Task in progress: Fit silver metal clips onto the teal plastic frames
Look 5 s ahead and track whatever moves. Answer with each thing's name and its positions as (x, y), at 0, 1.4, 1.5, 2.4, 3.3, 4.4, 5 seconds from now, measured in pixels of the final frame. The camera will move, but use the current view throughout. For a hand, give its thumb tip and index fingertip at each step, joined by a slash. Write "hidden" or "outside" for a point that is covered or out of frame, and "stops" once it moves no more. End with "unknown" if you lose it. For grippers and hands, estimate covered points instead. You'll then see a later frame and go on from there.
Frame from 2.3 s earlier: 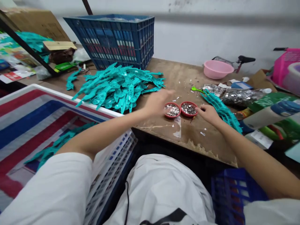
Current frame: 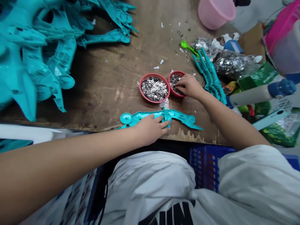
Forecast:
left hand: (155, 136)/(166, 131) (152, 98)/(152, 97) (152, 98)/(152, 96) (151, 94)/(150, 95) (155, 88)/(151, 84) (162, 120)/(162, 123) (162, 120)/(161, 123)
right hand: (175, 87)/(171, 88) (187, 115)/(181, 116) (186, 114)/(179, 115) (186, 116)/(180, 116) (186, 118)/(181, 116) (176, 113)/(175, 111) (180, 115)/(175, 114)

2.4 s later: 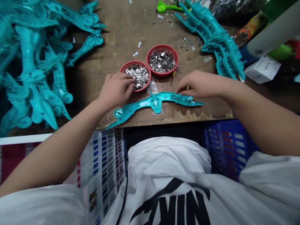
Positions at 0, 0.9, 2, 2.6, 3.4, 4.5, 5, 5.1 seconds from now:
teal plastic frame: (156, 101) (156, 101) (157, 100) (157, 100) (158, 108) (150, 109) stops
silver metal clip: hidden (129, 73) hidden hidden (156, 100) hidden hidden hidden
left hand: (133, 84)/(137, 85) (132, 76)/(129, 74) (150, 107)/(154, 109) (151, 107)/(155, 109) (161, 102)/(153, 101) (155, 120)/(157, 120) (154, 117)/(157, 109) (154, 116)/(156, 110)
right hand: (178, 94)/(173, 97) (178, 97)/(174, 97) (170, 95)/(170, 93) (173, 96)/(170, 97) (155, 100)/(150, 100) (166, 107)/(166, 110) (166, 111)/(168, 114) (166, 111)/(167, 114)

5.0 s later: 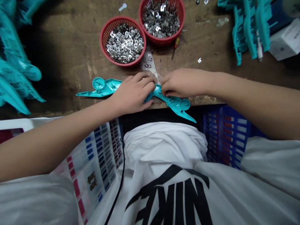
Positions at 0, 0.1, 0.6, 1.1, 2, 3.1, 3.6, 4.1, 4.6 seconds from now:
teal plastic frame: (146, 92) (146, 92) (143, 112) (137, 101) (135, 88) (135, 87) (136, 86) stops
small red and yellow screwdriver: (176, 46) (176, 46) hidden hidden (162, 78) (160, 77) (156, 77) (157, 76) (161, 69)
left hand: (151, 100)/(154, 91) (151, 100)/(153, 92) (150, 115)/(153, 111) (144, 102)/(148, 87) (143, 87)/(139, 80) (143, 86)/(146, 82) (144, 87)/(148, 82) (142, 87)/(146, 82) (141, 87)/(146, 83)
right hand: (165, 93)/(167, 97) (165, 93)/(166, 97) (176, 57)/(171, 58) (179, 57)/(174, 53) (161, 80)/(159, 79) (163, 79)/(163, 80) (156, 85)/(152, 85) (160, 83)/(155, 83) (161, 82)/(154, 83)

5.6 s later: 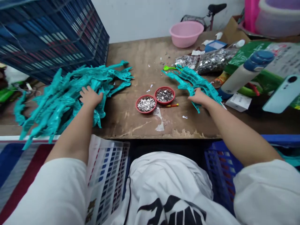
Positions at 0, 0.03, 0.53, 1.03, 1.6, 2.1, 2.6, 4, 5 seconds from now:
teal plastic frame: hidden hidden (93, 92) (80, 90) (100, 57) (145, 110) (159, 121) (155, 123) (156, 124)
left hand: (110, 86)/(97, 87) (108, 86)/(95, 88) (98, 93)/(92, 93) (96, 74)/(85, 76) (102, 78)/(99, 73) (127, 125)/(128, 133) (152, 124)/(158, 124) (145, 107)/(142, 111) (144, 102)/(144, 101)
right hand: (188, 98)/(193, 90) (188, 100)/(193, 92) (182, 101)/(187, 93) (182, 100)/(185, 95) (161, 108)/(162, 81) (165, 100)/(157, 84) (168, 124)/(169, 117) (173, 88)/(172, 89) (174, 129)/(171, 132)

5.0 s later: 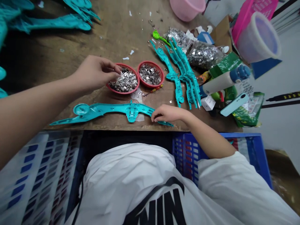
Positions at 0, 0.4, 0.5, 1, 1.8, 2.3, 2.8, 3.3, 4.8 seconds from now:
silver metal clip: (120, 72) (125, 75) (127, 74) (130, 78) hidden hidden hidden hidden hidden
left hand: (120, 77)/(120, 75) (126, 78)/(123, 72) (127, 78)/(125, 70) (129, 83)/(125, 77) (113, 81)/(114, 78) (122, 86)/(121, 83) (121, 85)/(121, 86) (125, 83)/(119, 86) (137, 115)/(142, 114)
right hand: (155, 120)/(152, 124) (156, 118)/(153, 121) (154, 118)/(151, 121) (154, 109)/(151, 110) (149, 108)/(148, 110) (149, 111)/(145, 110) (149, 111)/(144, 110) (149, 111)/(145, 110) (144, 110)/(142, 112)

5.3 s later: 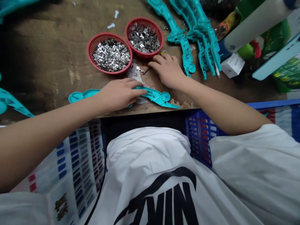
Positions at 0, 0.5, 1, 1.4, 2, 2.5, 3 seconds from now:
teal plastic frame: (130, 94) (125, 91) stops
small red and yellow screwdriver: (152, 64) (154, 65) (156, 65) (148, 84) (147, 87) (149, 87) (156, 76)
left hand: (136, 95)/(147, 94) (133, 92)/(137, 89) (132, 92)/(134, 92) (133, 92)/(133, 87) (135, 91)/(138, 88) (138, 91)/(139, 92) (137, 90)/(139, 84)
right hand: (158, 68)/(148, 64) (154, 67)/(148, 64) (154, 69)/(146, 63) (147, 87)/(144, 89) (148, 89)/(143, 91) (153, 88)/(149, 91) (156, 79)/(152, 80)

